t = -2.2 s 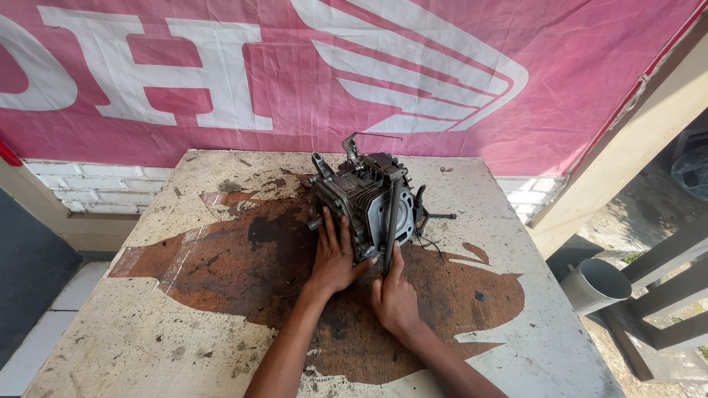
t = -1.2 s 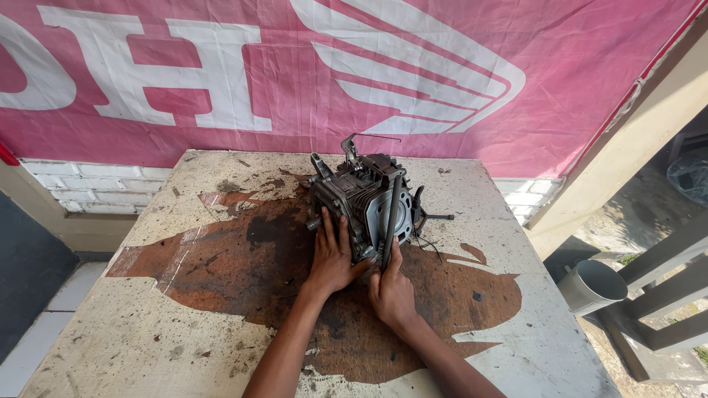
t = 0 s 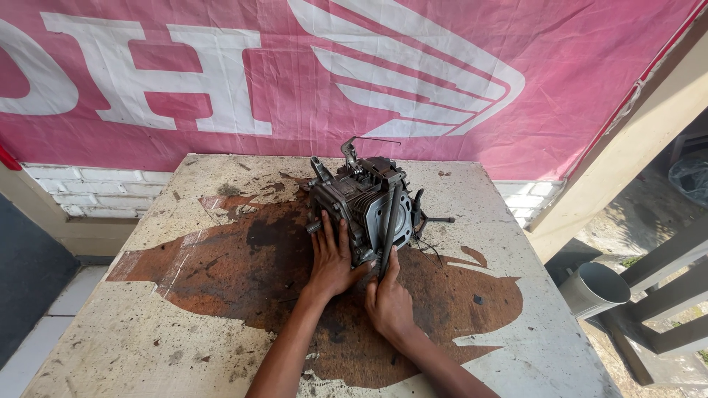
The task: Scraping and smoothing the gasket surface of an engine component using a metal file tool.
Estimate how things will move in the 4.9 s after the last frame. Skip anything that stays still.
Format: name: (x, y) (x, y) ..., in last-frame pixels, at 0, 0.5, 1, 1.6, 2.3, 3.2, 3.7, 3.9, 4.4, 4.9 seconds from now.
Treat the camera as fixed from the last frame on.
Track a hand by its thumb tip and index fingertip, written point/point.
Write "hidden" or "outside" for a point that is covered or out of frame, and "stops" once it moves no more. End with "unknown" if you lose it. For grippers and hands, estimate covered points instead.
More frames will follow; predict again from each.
long dark metal file tool: (391, 230) (390, 226) (393, 234) (394, 228) (391, 229) (389, 231) (390, 231) (391, 229) (413, 225) (393, 229)
right hand: (376, 284)/(402, 251) (376, 276)/(399, 245) (373, 281)/(399, 251) (377, 278)/(401, 248) (377, 281)/(396, 245) (378, 283)/(395, 248) (379, 280)/(398, 244) (379, 279)/(398, 243) (384, 269)/(412, 235) (380, 276)/(394, 244)

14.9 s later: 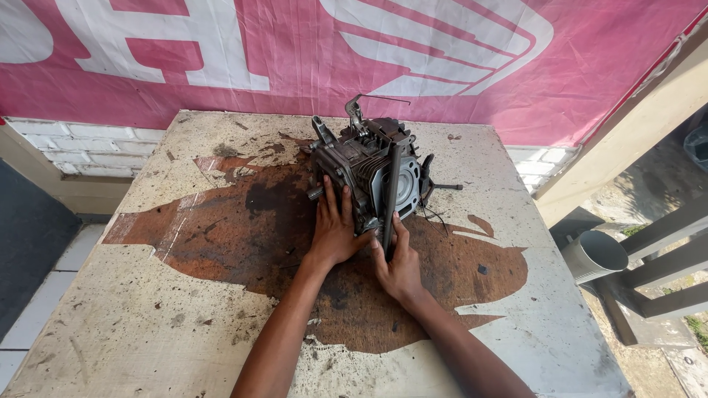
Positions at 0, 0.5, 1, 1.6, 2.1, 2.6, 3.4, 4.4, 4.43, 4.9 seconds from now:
right hand: (375, 242)/(393, 213) (381, 239)/(398, 212) (380, 246)/(398, 220) (381, 238)/(397, 210) (382, 239)/(398, 211) (384, 245)/(401, 216) (381, 245)/(397, 215) (388, 242)/(398, 210) stops

